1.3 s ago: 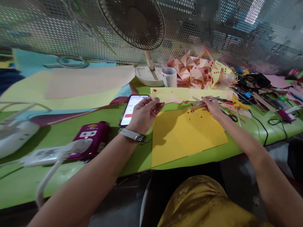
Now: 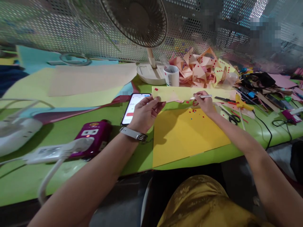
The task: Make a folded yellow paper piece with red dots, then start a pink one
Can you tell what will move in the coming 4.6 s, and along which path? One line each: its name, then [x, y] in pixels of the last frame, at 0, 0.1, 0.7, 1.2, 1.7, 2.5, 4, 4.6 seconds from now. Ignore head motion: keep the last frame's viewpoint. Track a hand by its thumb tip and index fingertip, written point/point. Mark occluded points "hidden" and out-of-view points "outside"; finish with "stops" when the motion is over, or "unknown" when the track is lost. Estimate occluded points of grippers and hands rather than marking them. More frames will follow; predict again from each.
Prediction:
folded yellow paper with red dots: [168, 93] [168, 93] [167, 93] [167, 92] [166, 93] [167, 94] [184, 106] [187, 108]
metal tweezers: [203, 97] [202, 98] [198, 102] [199, 101] [200, 100] [198, 102] [201, 99] [205, 97]
left hand: [160, 98]/[154, 98] [159, 98]/[154, 98] [158, 98]/[152, 98] [158, 98]/[153, 98] [158, 97]/[152, 98] [159, 98]/[153, 99] [179, 109]/[176, 109] [182, 111]/[180, 111]
right hand: [193, 94]/[195, 96] [192, 94]/[195, 96] [190, 99]/[190, 98] [191, 98]/[192, 97] [192, 98]/[194, 97] [191, 100]/[191, 98] [192, 92]/[195, 93] [192, 93]/[195, 93]

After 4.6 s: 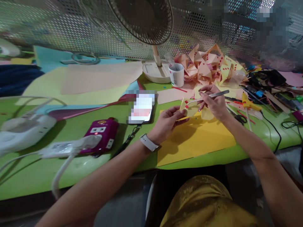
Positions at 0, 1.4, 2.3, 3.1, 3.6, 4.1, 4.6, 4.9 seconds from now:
folded yellow paper with red dots: [192, 107] [192, 109] [192, 112] [191, 109] [192, 107] [191, 107] [186, 97] [179, 92]
metal tweezers: [211, 96] [212, 97] [203, 105] [203, 100] [205, 99] [204, 99] [223, 91] [219, 108]
left hand: [187, 111]/[185, 110] [188, 111]/[184, 112] [189, 111]/[186, 111] [181, 105]/[181, 102] [174, 98]/[172, 103] [184, 107]/[182, 110] [176, 101]/[172, 103] [170, 97]/[166, 99]
right hand: [198, 92]/[201, 92] [200, 93]/[202, 94] [190, 105]/[189, 99] [192, 103]/[190, 98] [194, 101]/[192, 96] [193, 102]/[191, 98] [213, 87]/[206, 79] [213, 112]/[211, 104]

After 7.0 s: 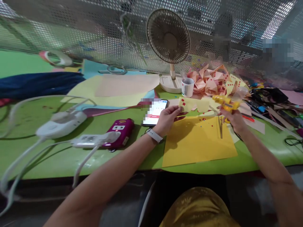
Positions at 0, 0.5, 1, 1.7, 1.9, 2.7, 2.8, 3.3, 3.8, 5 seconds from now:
folded yellow paper with red dots: [191, 105] [194, 105] [194, 106] [195, 106] [195, 107] [193, 105] [193, 106] [190, 105] [185, 102] [186, 102]
metal tweezers: [221, 127] [221, 127] [221, 127] [221, 127] [221, 127] [221, 127] [221, 127] [221, 127] [220, 126] [219, 113]
yellow hot glue gun: [226, 103] [205, 117] [203, 118] [204, 118] [203, 118] [239, 110] [242, 113] [248, 121] stops
left hand: [185, 108]/[183, 109] [187, 109]/[184, 110] [187, 110]/[186, 111] [188, 110]/[186, 112] [187, 111]/[187, 112] [184, 109]/[181, 110] [184, 109]/[181, 110] [182, 108]/[178, 108] [176, 105]/[174, 105] [177, 105]/[175, 105]
right hand: [220, 110]/[220, 109] [202, 123]/[202, 122] [201, 125]/[201, 123] [201, 125]/[205, 125] [201, 125]/[206, 125] [237, 116]/[237, 110] [243, 118]/[242, 111] [251, 125]/[249, 117] [221, 131]/[217, 132] [221, 113]/[222, 109]

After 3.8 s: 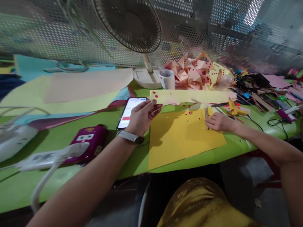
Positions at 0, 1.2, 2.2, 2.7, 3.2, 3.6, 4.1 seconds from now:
metal tweezers: [207, 117] [204, 105] [203, 107] [202, 102] stops
right hand: [209, 122]/[206, 124] [206, 104]/[207, 100] [196, 103]/[197, 106] [197, 96]/[196, 99] [195, 98]/[196, 102] [194, 100]/[195, 101] [194, 101]/[195, 103]

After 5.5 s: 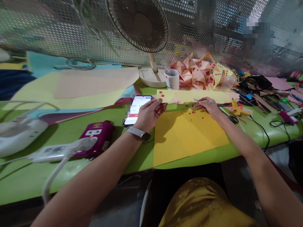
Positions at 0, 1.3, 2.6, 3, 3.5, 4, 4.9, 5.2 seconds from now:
metal tweezers: [204, 103] [203, 104] [199, 106] [198, 108] [198, 108] [198, 108] [199, 111] [199, 113]
right hand: [197, 101]/[200, 101] [196, 101]/[198, 102] [194, 106]/[196, 103] [192, 108]/[195, 107] [192, 110]/[194, 107] [193, 109]/[193, 105] [194, 112]/[193, 109] [193, 113]/[193, 111]

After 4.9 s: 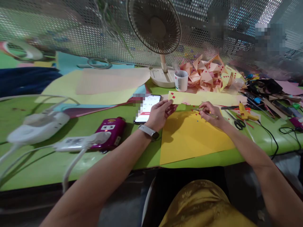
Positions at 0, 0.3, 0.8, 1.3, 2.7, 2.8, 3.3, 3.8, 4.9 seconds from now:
folded yellow paper with red dots: [182, 98] [184, 99] [185, 100] [187, 100] [191, 106] stops
left hand: [174, 101]/[171, 102] [176, 102]/[172, 103] [178, 104]/[174, 105] [179, 105]/[176, 107] [183, 110]/[181, 110] [183, 109]/[181, 110] [187, 110]/[183, 112] [187, 110]/[183, 111] [186, 113]/[182, 109]

